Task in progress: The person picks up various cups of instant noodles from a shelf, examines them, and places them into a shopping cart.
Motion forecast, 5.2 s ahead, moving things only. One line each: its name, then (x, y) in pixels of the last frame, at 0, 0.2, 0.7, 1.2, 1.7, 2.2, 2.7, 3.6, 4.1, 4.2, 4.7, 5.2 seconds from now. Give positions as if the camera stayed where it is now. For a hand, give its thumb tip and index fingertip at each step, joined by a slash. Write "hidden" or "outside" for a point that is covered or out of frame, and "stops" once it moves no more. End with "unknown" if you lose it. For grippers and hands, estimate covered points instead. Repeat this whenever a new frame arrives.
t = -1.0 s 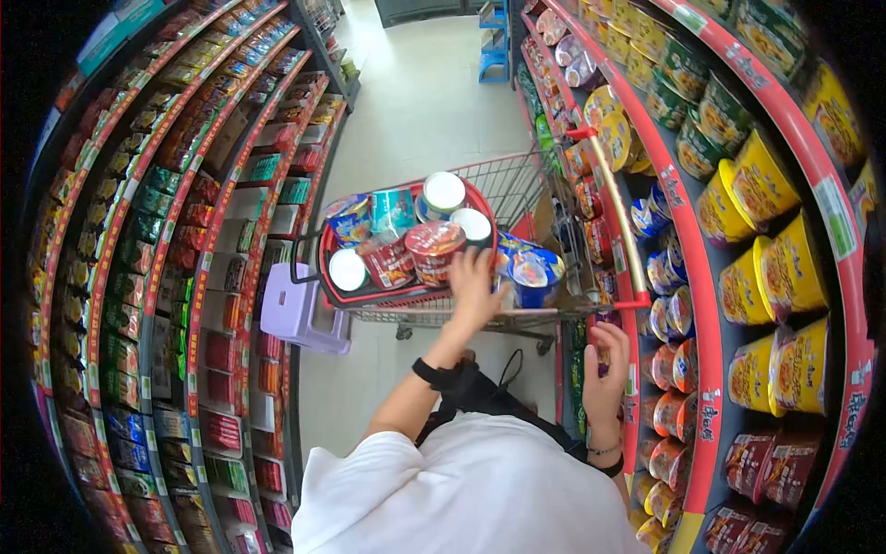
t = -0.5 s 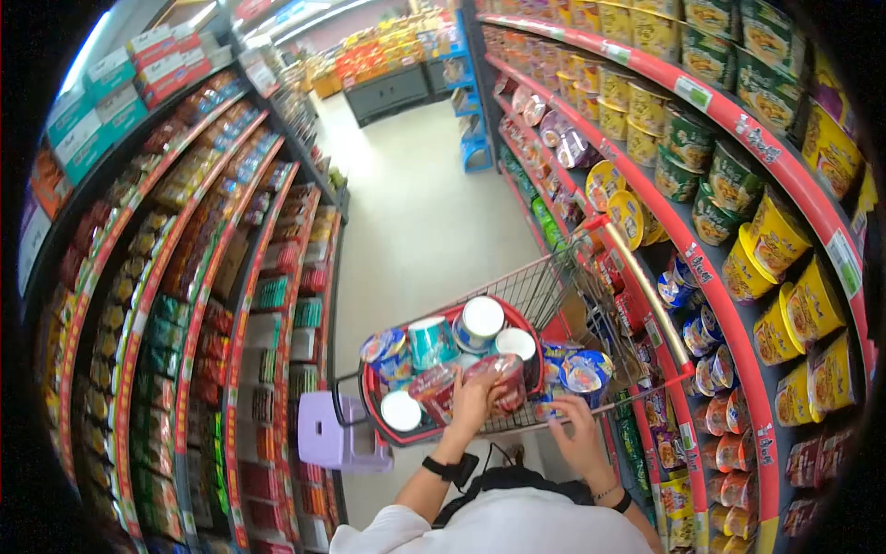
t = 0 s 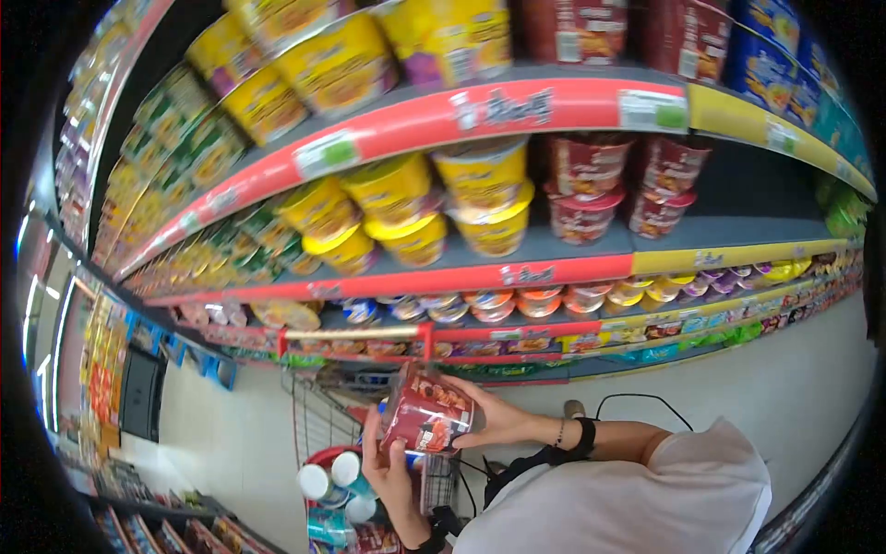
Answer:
dark red instant noodle cup: (428, 411) (534, 334) (649, 259) (634, 271) (673, 213) (658, 192) (659, 194) (653, 195) stops
stack of two dark red noodle cups: (664, 187) (664, 187) (664, 187) (646, 165) (678, 142) (678, 142) (678, 142) (678, 142) (678, 142) (678, 142) (678, 142) hidden
left hand: (396, 438)/(373, 413) (536, 366)/(438, 345) (670, 302)/(563, 264) (661, 313)/(558, 279) (696, 248)/(635, 195) (648, 235)/(628, 198) (643, 246)/(625, 201) (642, 256)/(626, 210) (641, 257)/(631, 213) stops
right hand: (455, 447)/(444, 378) (552, 392)/(550, 312) (701, 213)/(679, 207) (662, 167)/(645, 165) (697, 257)/(679, 196) (663, 231)/(678, 187) (665, 242)/(681, 196) (667, 233)/(681, 193) (666, 239)/(679, 199) (667, 240)/(679, 200) (669, 241)/(680, 200) (677, 224)/(693, 185)

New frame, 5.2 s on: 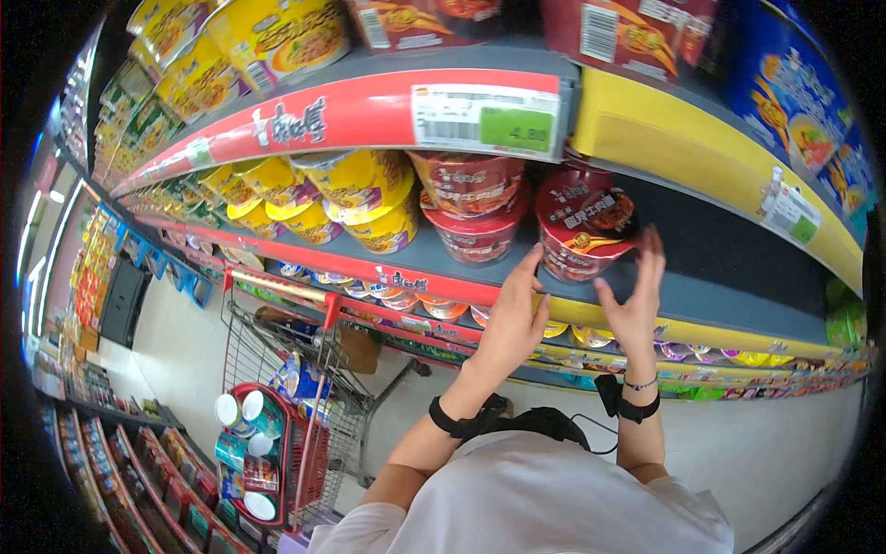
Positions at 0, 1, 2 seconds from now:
dark red instant noodle cup: (260, 475) (235, 478) (246, 407)
left hand: (543, 299)/(538, 251) (256, 467)/(237, 463) (278, 421)/(263, 394)
right hand: (605, 275)/(644, 233) (302, 458)/(287, 439) (300, 417)/(323, 370)

